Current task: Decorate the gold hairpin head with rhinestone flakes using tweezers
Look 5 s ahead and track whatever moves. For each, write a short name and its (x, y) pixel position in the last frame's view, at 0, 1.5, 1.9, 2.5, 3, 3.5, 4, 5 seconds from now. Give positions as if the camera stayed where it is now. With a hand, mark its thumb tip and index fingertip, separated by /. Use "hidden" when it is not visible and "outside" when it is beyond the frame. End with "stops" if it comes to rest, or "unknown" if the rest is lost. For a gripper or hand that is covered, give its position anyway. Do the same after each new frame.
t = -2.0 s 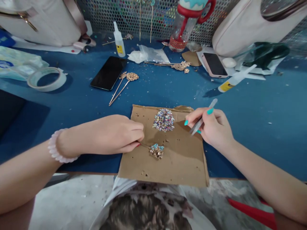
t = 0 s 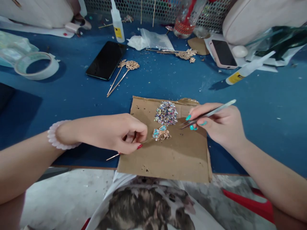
gold hairpin with blue rhinestones: (157, 135) (160, 149) (159, 149) (160, 147) stops
metal tweezers: (208, 114) (193, 117) (196, 117) (199, 121) (197, 120) (198, 121) (196, 121) (200, 115)
left hand: (138, 145)/(134, 146) (138, 157)/(142, 161) (141, 156)/(146, 162) (141, 157)/(148, 161) (140, 156)/(143, 161) (142, 156)/(143, 159) (140, 156)/(143, 160) (141, 156)/(143, 161)
right hand: (195, 120)/(189, 120) (179, 118)/(175, 120) (182, 116)/(178, 121) (184, 120)/(181, 123) (183, 119)/(180, 123) (183, 121)/(181, 125) (182, 121)/(179, 125) (185, 118)/(182, 121)

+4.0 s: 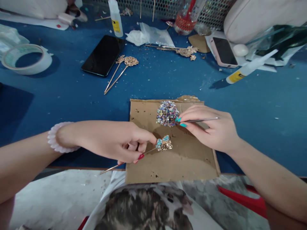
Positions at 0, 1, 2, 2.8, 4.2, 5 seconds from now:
metal tweezers: (197, 121) (202, 115) (201, 117) (204, 116) (205, 111) (203, 111)
right hand: (183, 120)/(180, 124) (186, 117)/(183, 120) (186, 118)/(182, 121) (186, 115)/(183, 119) (188, 111)/(185, 115) (187, 111)/(184, 115)

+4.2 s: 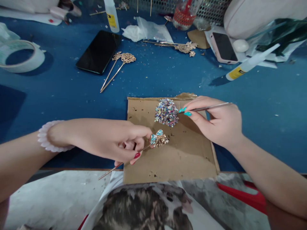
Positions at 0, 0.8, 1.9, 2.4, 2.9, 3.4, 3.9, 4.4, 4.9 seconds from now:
gold hairpin with blue rhinestones: (154, 141) (154, 141) (145, 135) (132, 117) (134, 122) (136, 124) stops
metal tweezers: (204, 109) (202, 109) (193, 128) (194, 129) (178, 120) (183, 128) (186, 127) stops
left hand: (138, 158)/(136, 157) (140, 157)/(136, 156) (126, 148)/(132, 149) (117, 134)/(124, 136) (122, 135)/(128, 137) (120, 132)/(125, 138) (119, 138)/(124, 140) (120, 138)/(124, 139) (121, 136)/(125, 141)
right hand: (187, 109)/(184, 113) (186, 109)/(183, 113) (179, 127)/(178, 133) (177, 129)/(176, 132) (165, 122)/(163, 124) (169, 129)/(167, 132) (173, 129)/(170, 131) stops

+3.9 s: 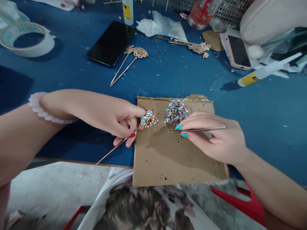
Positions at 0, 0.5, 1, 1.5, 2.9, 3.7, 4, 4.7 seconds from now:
gold hairpin with blue rhinestones: (144, 122) (145, 122) (145, 122) (145, 124) (158, 144) stops
metal tweezers: (198, 130) (198, 130) (198, 130) (198, 130) (212, 151) (210, 154) (214, 156) (211, 154)
left hand: (126, 135)/(132, 137) (128, 135)/(132, 136) (128, 132)/(131, 137) (127, 135)/(132, 138) (141, 156)/(149, 156) stops
right hand: (182, 130)/(181, 132) (183, 130)/(181, 132) (182, 129)/(181, 133) (182, 129)/(181, 132) (184, 142)/(182, 146) stops

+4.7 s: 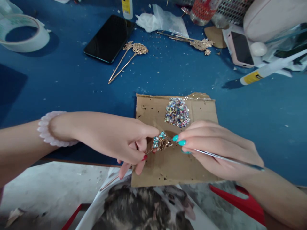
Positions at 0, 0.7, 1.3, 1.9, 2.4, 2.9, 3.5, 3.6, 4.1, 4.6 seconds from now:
gold hairpin with blue rhinestones: (157, 144) (158, 143) (156, 140) (155, 139) (154, 138) (154, 137) (153, 139) stops
metal tweezers: (214, 155) (224, 154) (251, 125) (221, 115) (207, 111) (212, 110) (203, 109) (207, 108) (213, 112) (209, 113)
left hand: (139, 156)/(148, 156) (140, 155)/(145, 154) (147, 141)/(135, 143) (149, 143)/(147, 145) (149, 142)/(157, 137) (148, 141)/(165, 131) (148, 140)/(165, 132) (149, 140)/(165, 132) (148, 140)/(165, 133) (149, 142)/(158, 137)
right hand: (184, 144)/(183, 148) (189, 142)/(187, 148) (206, 123)/(212, 122) (198, 113)/(195, 117) (191, 110)/(189, 112) (198, 111)/(194, 113) (190, 109)/(185, 111) (192, 109)/(188, 111) (195, 113)/(192, 115) (193, 112)/(189, 116)

